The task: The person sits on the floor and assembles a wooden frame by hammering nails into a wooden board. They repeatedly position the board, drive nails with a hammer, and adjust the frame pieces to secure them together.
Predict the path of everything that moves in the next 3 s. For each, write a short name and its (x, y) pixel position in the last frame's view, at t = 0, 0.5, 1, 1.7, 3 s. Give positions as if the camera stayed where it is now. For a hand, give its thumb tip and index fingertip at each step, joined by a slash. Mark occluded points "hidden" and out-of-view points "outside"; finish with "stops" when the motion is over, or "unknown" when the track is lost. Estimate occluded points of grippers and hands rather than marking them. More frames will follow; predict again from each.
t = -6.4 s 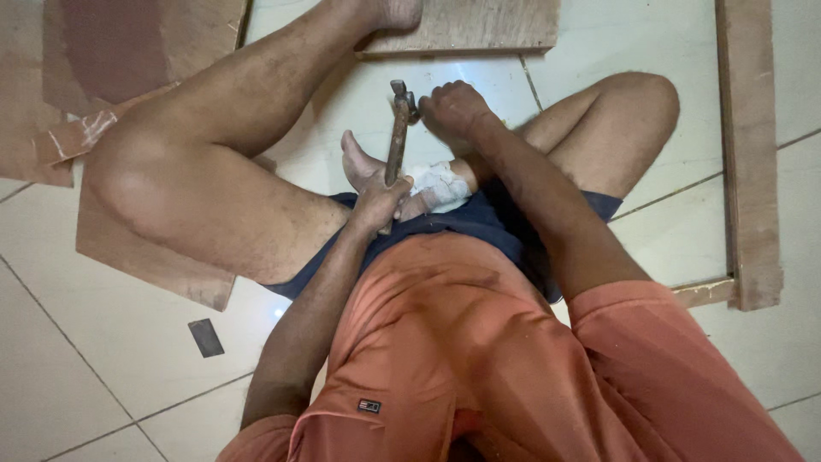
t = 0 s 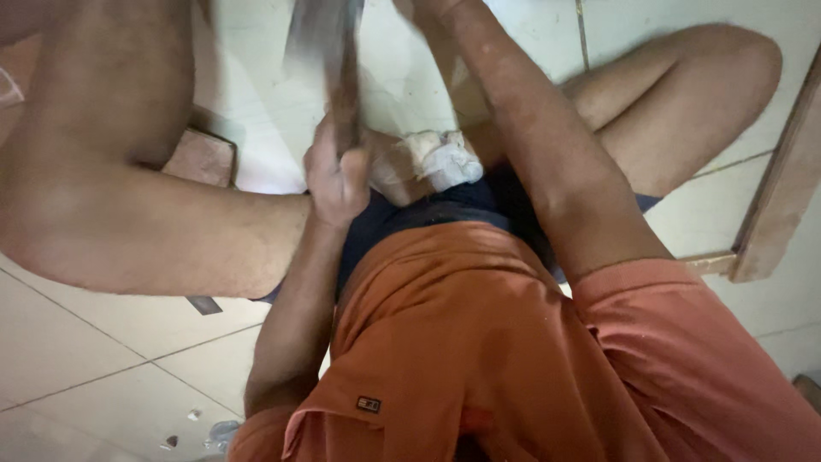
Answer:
hammer with wooden handle: (337, 80) (336, 73) (349, 38) (346, 84) (356, 76)
left hand: (360, 148)/(342, 104) (350, 139)/(331, 102) (351, 109)/(349, 107) (372, 129)/(365, 133) (386, 136)/(357, 104)

